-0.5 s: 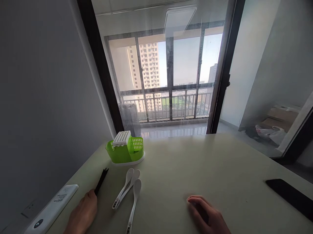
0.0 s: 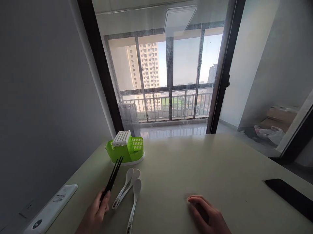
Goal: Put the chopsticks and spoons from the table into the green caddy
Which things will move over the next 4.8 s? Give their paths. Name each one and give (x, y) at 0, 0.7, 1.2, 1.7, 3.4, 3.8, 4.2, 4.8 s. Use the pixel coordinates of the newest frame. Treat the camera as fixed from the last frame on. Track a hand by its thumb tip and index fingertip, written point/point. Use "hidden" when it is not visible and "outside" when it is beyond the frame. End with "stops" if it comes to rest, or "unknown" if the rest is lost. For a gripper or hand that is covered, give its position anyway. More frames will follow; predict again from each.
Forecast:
bundle of black chopsticks: (108, 189) (160, 184) (167, 184) (169, 188) (164, 198) stops
bunch of white spoons: (129, 193) (129, 193) (129, 193) (129, 193) (129, 193) (135, 188) (136, 184) (135, 184)
left hand: (110, 193)/(111, 189) (153, 201)/(157, 186) (164, 200)/(164, 185) (166, 198)/(165, 186) (135, 202)/(132, 185) (139, 205)/(134, 186) (140, 196)/(142, 183) (133, 187)/(129, 175)

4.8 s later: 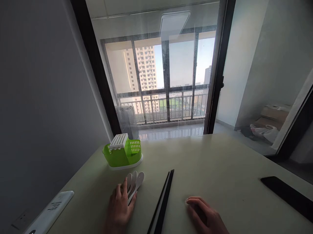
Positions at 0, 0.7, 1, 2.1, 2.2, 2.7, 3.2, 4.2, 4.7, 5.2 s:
bunch of white spoons: (133, 189) (138, 187) (156, 184) (191, 188) (191, 188) (191, 191) (189, 204) stops
green utensil caddy: (123, 153) (123, 153) (123, 153) (123, 153) (123, 153) (123, 153) (123, 153) (149, 149) (171, 152) (173, 153)
left hand: (131, 191)/(127, 179) (135, 194)/(137, 188) (154, 190)/(156, 187) (183, 203)/(187, 187) (184, 202)/(188, 188) (186, 203)/(189, 191) (181, 195)/(179, 179) (159, 145)/(154, 138) (185, 150)/(180, 141) (156, 152)/(156, 145)
right hand: (190, 208)/(187, 207) (190, 208)/(187, 207) (190, 208)/(188, 207) (193, 205)/(190, 187) (193, 206)/(189, 188) (195, 206)/(188, 190) (195, 207)/(188, 192) (201, 204)/(196, 189) stops

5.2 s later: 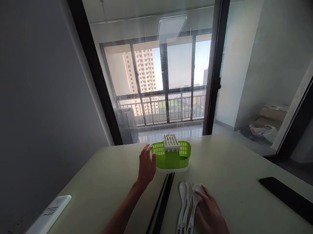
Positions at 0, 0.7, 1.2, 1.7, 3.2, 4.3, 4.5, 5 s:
pair of black chopsticks: hidden hidden hidden hidden hidden (153, 195) (150, 184) (151, 185)
left hand: (154, 154)/(154, 147) (141, 175)/(141, 183) (143, 178)/(142, 185) (143, 178)/(143, 184) (165, 209)/(158, 204) (153, 197)/(151, 194) (148, 187)/(146, 186) (149, 188)/(146, 189)

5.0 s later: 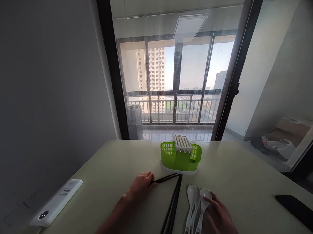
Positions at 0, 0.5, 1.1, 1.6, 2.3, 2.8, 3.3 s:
pair of black chopsticks: (157, 181) (164, 192) (169, 176) (159, 170) (157, 140) (166, 134) (168, 141)
left hand: (156, 184)/(153, 184) (161, 196)/(155, 196) (165, 182)/(162, 185) (161, 175)/(160, 177) (148, 167)/(150, 166) (148, 168)/(150, 171) (150, 169)/(151, 173)
right hand: (207, 209)/(203, 199) (208, 210)/(203, 200) (210, 205)/(208, 195) (160, 158)/(160, 157) (160, 125)/(162, 132) (166, 117)/(168, 124) (167, 130)/(169, 129)

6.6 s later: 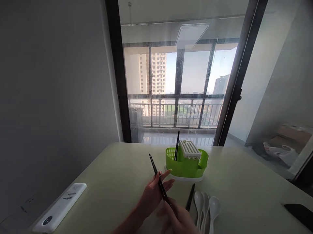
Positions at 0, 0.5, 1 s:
left hand: (161, 173)/(163, 177) (162, 177)/(170, 177) (163, 177)/(174, 179)
right hand: (165, 201)/(157, 200) (169, 200)/(162, 201) (173, 203)/(164, 204)

